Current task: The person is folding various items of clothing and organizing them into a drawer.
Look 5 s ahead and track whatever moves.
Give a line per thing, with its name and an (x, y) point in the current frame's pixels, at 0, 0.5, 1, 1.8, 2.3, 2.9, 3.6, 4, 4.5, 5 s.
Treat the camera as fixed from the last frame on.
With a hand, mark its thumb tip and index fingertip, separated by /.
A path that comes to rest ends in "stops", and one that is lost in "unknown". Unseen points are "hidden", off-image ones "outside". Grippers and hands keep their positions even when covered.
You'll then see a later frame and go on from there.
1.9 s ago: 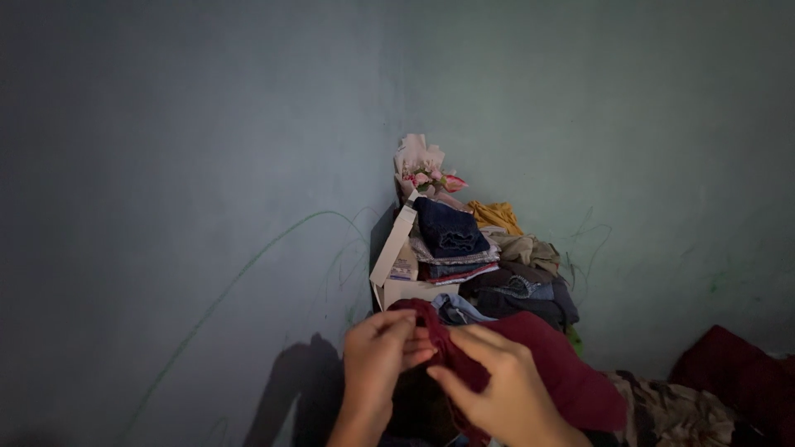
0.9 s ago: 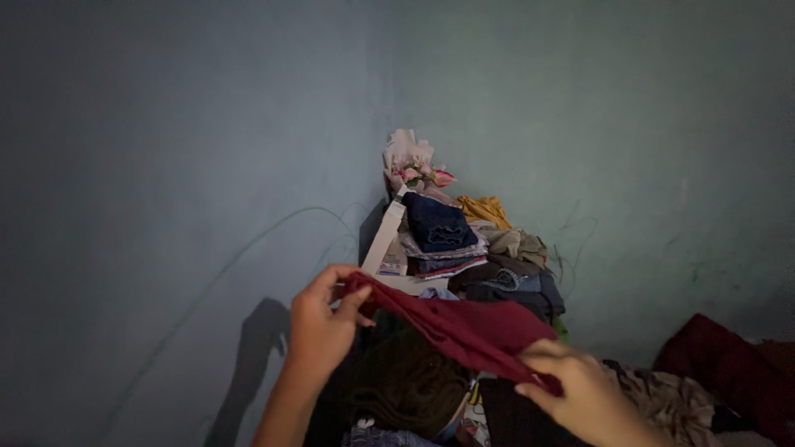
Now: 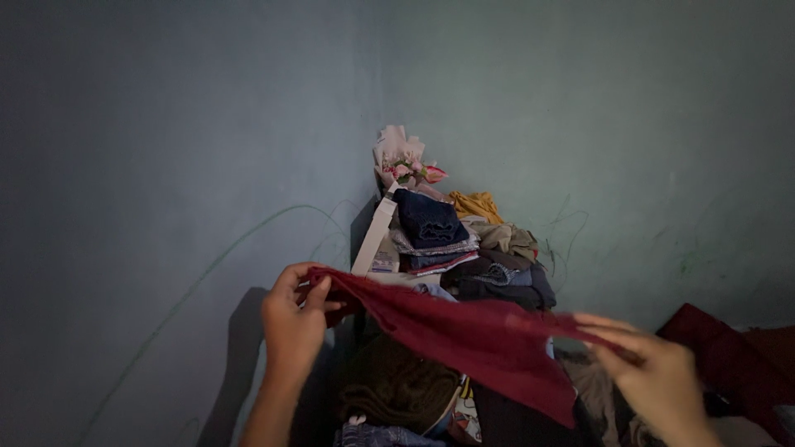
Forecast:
maroon garment: (466, 335) (463, 338) (457, 334) (474, 256) (477, 367) (492, 368) (477, 333) (473, 330) (490, 350) (489, 354)
left hand: (324, 277)/(325, 271) (331, 277)/(329, 269) (327, 276)/(326, 270) (326, 273)/(327, 266) (337, 413)/(347, 403) (465, 384)/(470, 349) (460, 269)/(476, 295) (418, 264)/(450, 274) (436, 280)/(454, 293) (440, 285)/(406, 281)
right hand: (582, 356)/(575, 345) (555, 413)/(546, 396) (569, 401)/(559, 380) (634, 267)/(621, 253) (617, 393)/(618, 388) (608, 333)/(605, 333) (523, 281)/(531, 262) (536, 277)/(540, 295) (544, 277)/(526, 294) (548, 271)/(543, 296)

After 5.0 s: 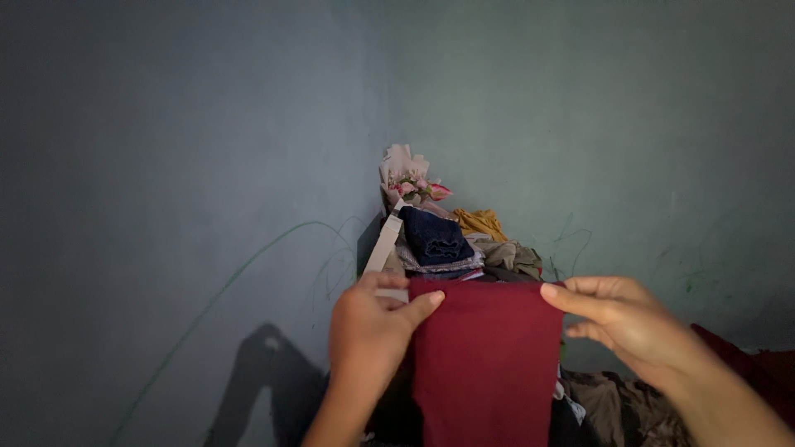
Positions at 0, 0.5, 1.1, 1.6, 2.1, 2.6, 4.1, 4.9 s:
maroon garment: (484, 363) (487, 370) (486, 339) (474, 376) (472, 377) (476, 371) (477, 332) (534, 363)
left hand: (437, 294)/(406, 291) (430, 284)/(417, 294) (441, 335)/(432, 325) (425, 423)/(400, 384) (430, 360)/(405, 361) (425, 332)/(425, 330) (356, 311)/(401, 319) (472, 362)/(478, 335)
right hand: (542, 282)/(538, 306) (557, 295)/(551, 284) (542, 329)/(537, 337) (550, 443)/(541, 443) (518, 343)/(527, 339) (521, 328)/(518, 332) (498, 259)/(477, 278) (561, 308)/(542, 327)

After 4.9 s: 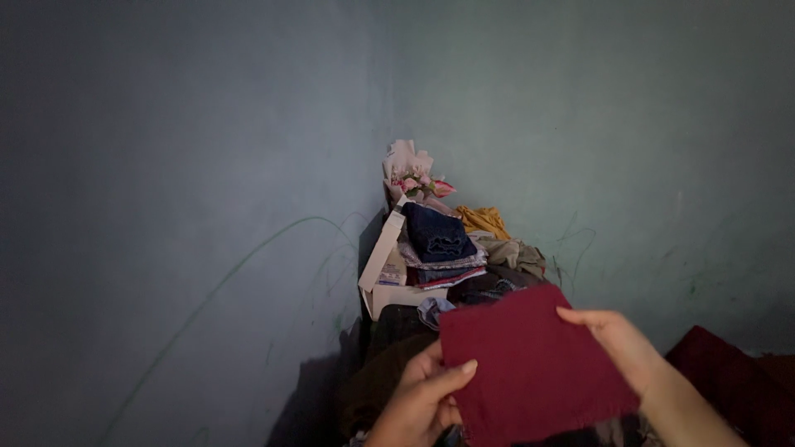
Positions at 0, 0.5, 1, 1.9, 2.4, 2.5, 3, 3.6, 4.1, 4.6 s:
maroon garment: (532, 364) (510, 382) (472, 375) (483, 335) (481, 320) (480, 321) (460, 334) (471, 344) (463, 371) (448, 380)
left hand: (471, 360)/(477, 334) (453, 371)/(457, 342) (444, 345)/(452, 342) (454, 321)/(472, 318) (495, 322)/(500, 291) (505, 321)/(503, 295) (429, 285)/(448, 281) (429, 267)/(461, 271) (422, 305)/(446, 318) (412, 340)/(415, 341)
right hand: (560, 311)/(541, 330) (565, 329)/(542, 338) (471, 412)/(467, 318) (507, 331)/(491, 320) (485, 381)/(474, 319) (496, 373)/(476, 314) (495, 402)/(475, 319) (509, 367)/(526, 293) (491, 351)/(489, 328) (494, 326)/(479, 309)

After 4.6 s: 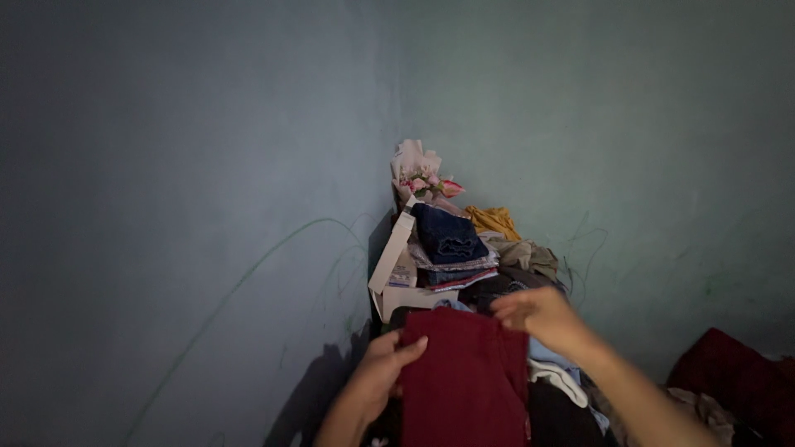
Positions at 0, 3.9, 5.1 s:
maroon garment: (463, 379) outside outside
left hand: (426, 338)/(429, 339) outside outside
right hand: (510, 323)/(494, 306) outside outside

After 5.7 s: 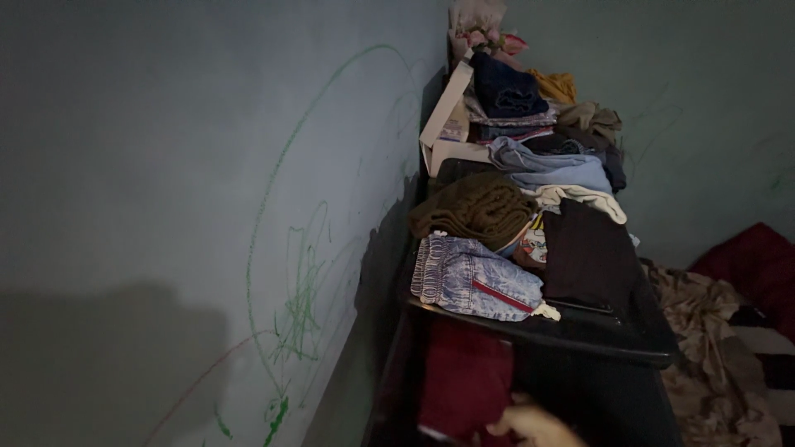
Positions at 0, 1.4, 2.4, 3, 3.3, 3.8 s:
maroon garment: (466, 382) (465, 388) (468, 392) (476, 393) (472, 401) (480, 402)
left hand: (442, 396)/(418, 418) (486, 419)/(483, 402) (496, 446)/(502, 421) (436, 385)/(429, 374) (449, 390)/(430, 383) (455, 369)/(446, 359)
right hand: (490, 421)/(507, 400) (479, 377)/(501, 368) (490, 363)/(497, 349) (516, 359)/(511, 372) (494, 380)/(504, 384) (507, 375)/(498, 368)

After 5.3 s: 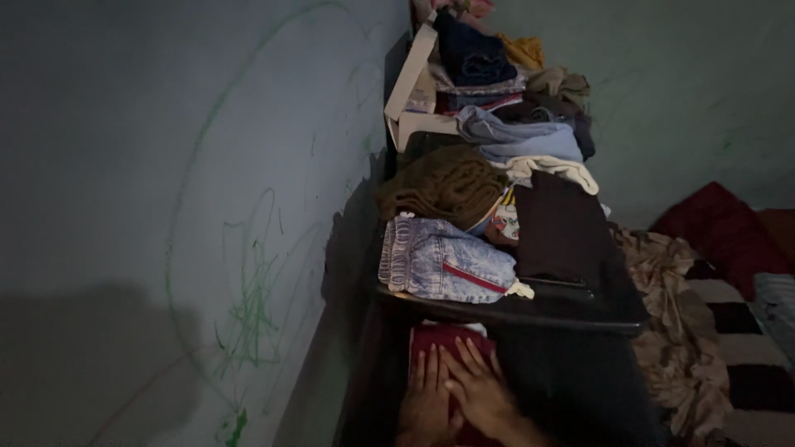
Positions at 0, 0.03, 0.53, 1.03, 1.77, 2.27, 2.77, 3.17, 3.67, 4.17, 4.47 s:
maroon garment: (452, 372) (452, 372) (455, 375) (452, 363) (430, 345) (428, 350) hidden hidden hidden hidden hidden
dark brown folded garment: (560, 231) (560, 231) (560, 231) (560, 231) (560, 231) (560, 231) (560, 231) (560, 231) (559, 225) (544, 201) (538, 187)
left hand: (460, 406)/(439, 356) (461, 409)/(439, 356) (451, 394)/(434, 366) (456, 392)/(434, 346) (441, 369)/(435, 352) (439, 366)/(433, 356) (464, 343)/(456, 333) (459, 247)/(467, 226) (470, 226)/(481, 211) (479, 202)/(483, 207) (479, 195)/(494, 192)
right hand: (446, 383)/(443, 350) (445, 382)/(443, 349) (419, 367)/(418, 338) (470, 360)/(489, 380) (450, 332)/(455, 339) (452, 334)/(470, 331) unknown

